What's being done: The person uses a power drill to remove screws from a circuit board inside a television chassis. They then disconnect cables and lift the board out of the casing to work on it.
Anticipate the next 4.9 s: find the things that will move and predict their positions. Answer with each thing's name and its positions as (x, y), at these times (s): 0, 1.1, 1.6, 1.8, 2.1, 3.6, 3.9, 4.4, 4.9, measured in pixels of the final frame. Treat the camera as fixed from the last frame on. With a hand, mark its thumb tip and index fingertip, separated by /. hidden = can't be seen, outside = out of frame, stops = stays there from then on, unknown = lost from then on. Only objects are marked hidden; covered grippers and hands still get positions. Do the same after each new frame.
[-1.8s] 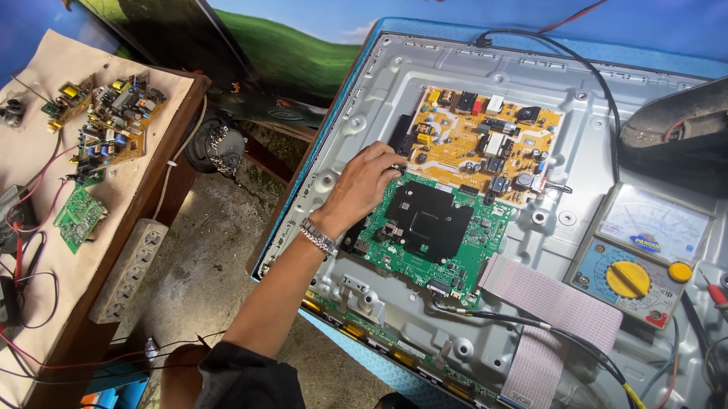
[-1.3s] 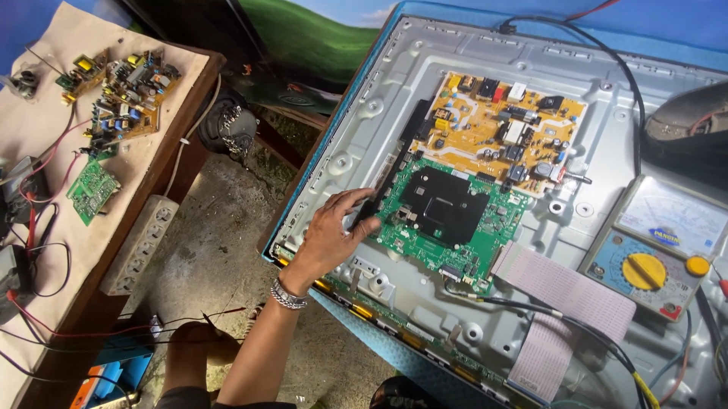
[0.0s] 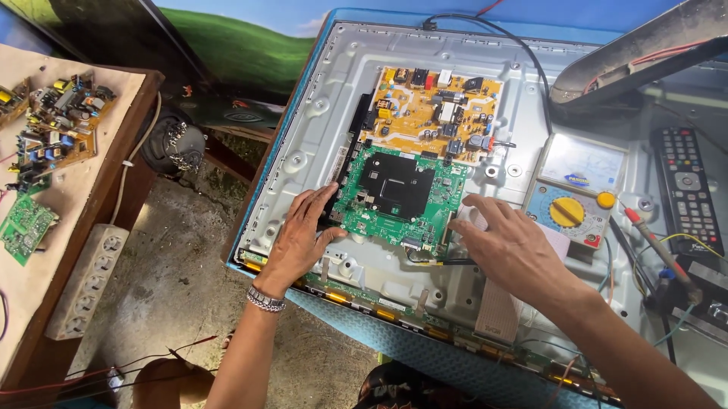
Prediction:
wide pale pink ribbon cable: (544, 242) (520, 216) (545, 260) (587, 292) (573, 279) (517, 235) stops
left hand: (347, 236)/(337, 186) (348, 238)/(332, 183) (346, 238)/(332, 184) (346, 239)/(332, 184) (347, 236)/(331, 183) (345, 237)/(331, 188) (342, 236)/(333, 189) (333, 241)/(326, 220) (325, 242)/(319, 234)
right hand: (472, 239)/(455, 227) (529, 198)/(518, 189) (590, 245)/(563, 290) (604, 304)/(590, 312) (592, 298)/(563, 284) (451, 241)/(451, 235) (460, 242)/(457, 232) (468, 241)/(465, 224) (476, 250)/(466, 232)

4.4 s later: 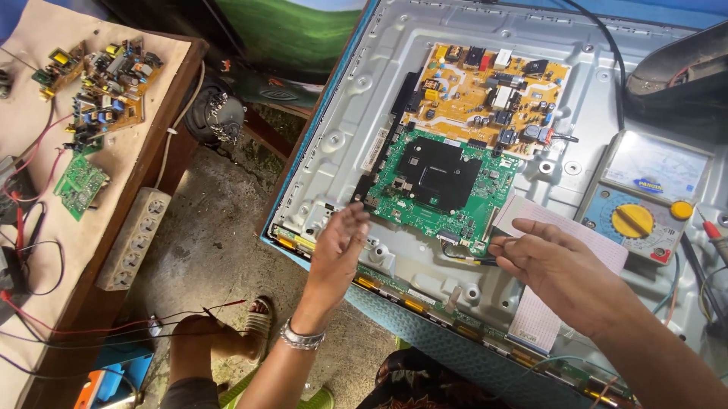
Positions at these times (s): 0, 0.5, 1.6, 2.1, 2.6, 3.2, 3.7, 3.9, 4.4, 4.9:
left hand: (368, 225)/(362, 202) (360, 224)/(354, 216) (354, 241)/(364, 212) (361, 248)/(365, 213) (355, 244)/(366, 213) (355, 240)/(365, 211) (393, 226)/(357, 175) (397, 228)/(382, 168) (390, 222)/(374, 168) (390, 225)/(371, 167)
right hand: (513, 238)/(511, 219) (522, 248)/(511, 228) (533, 279)/(528, 252) (525, 265)/(526, 257) (535, 271)/(530, 229) (539, 282)/(551, 249) (544, 289)/(548, 251) (545, 287)/(547, 248) (549, 197)/(536, 182) (529, 189)/(527, 170)

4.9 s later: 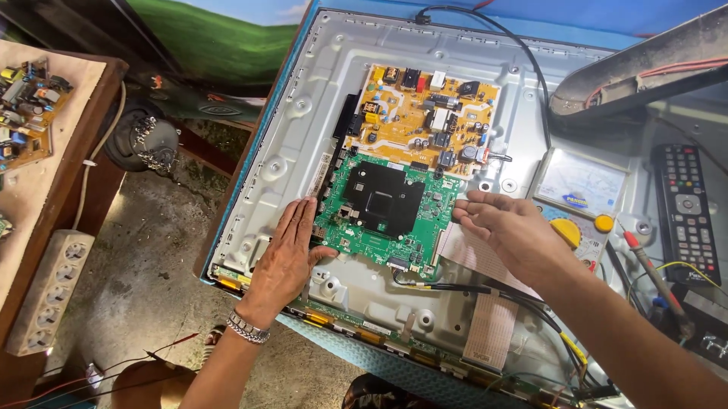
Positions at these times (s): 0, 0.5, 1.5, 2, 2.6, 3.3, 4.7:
wide pale pink ribbon cable: (495, 264) (495, 264) (495, 264) (495, 264) (495, 264) (495, 264) (499, 295)
right hand: (471, 217)/(469, 194) (467, 204)/(469, 189) (471, 223)/(482, 192) (474, 210)/(477, 188) (483, 195)/(474, 201) (463, 285)/(443, 273) (457, 242)/(448, 231)

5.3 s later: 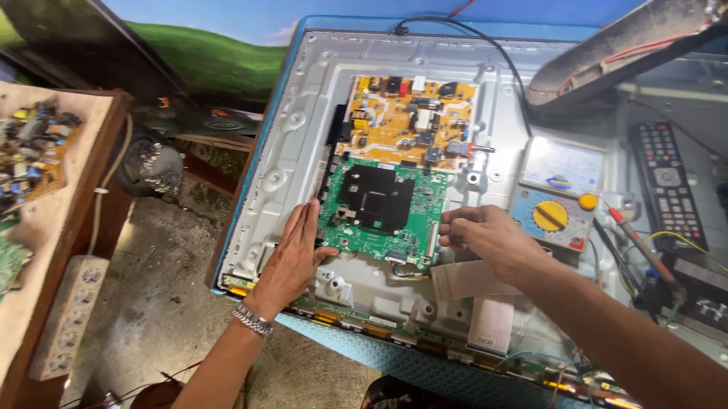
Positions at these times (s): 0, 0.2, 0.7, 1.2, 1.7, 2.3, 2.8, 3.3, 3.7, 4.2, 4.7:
wide pale pink ribbon cable: (487, 281) (495, 282) (496, 280) (494, 277) (491, 276) (489, 275) (486, 279) (497, 262) stops
left hand: (339, 255)/(318, 203) (338, 254)/(314, 202) (337, 255)/(315, 204) (338, 255)/(321, 207) (333, 243)/(316, 193) (344, 160)/(330, 155) (341, 152)/(329, 155) (343, 156)/(328, 158) (342, 155)/(329, 158) (344, 157)/(330, 161) (341, 147)/(331, 154)
right hand: (450, 234)/(442, 224) (449, 231)/(440, 225) (455, 223)/(441, 226) (451, 227)/(444, 224) (454, 234)/(445, 222) (455, 232)/(443, 224) (451, 224)/(441, 222) (494, 114)/(487, 112) (485, 109)/(483, 109) (477, 115)/(480, 114) (487, 104)/(490, 103)

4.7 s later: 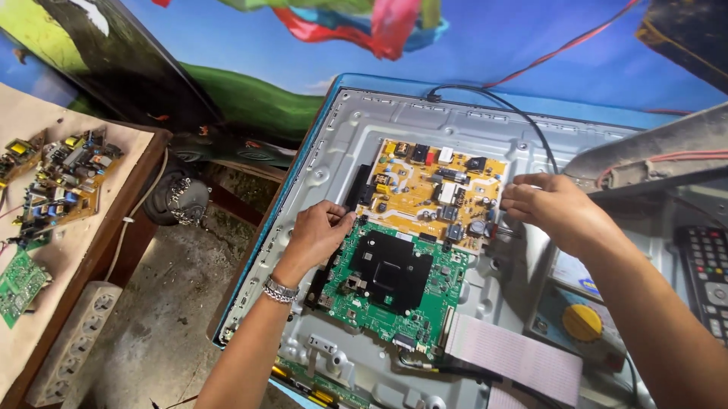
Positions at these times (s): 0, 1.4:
left hand: (356, 216)/(346, 220) (384, 150)/(380, 158)

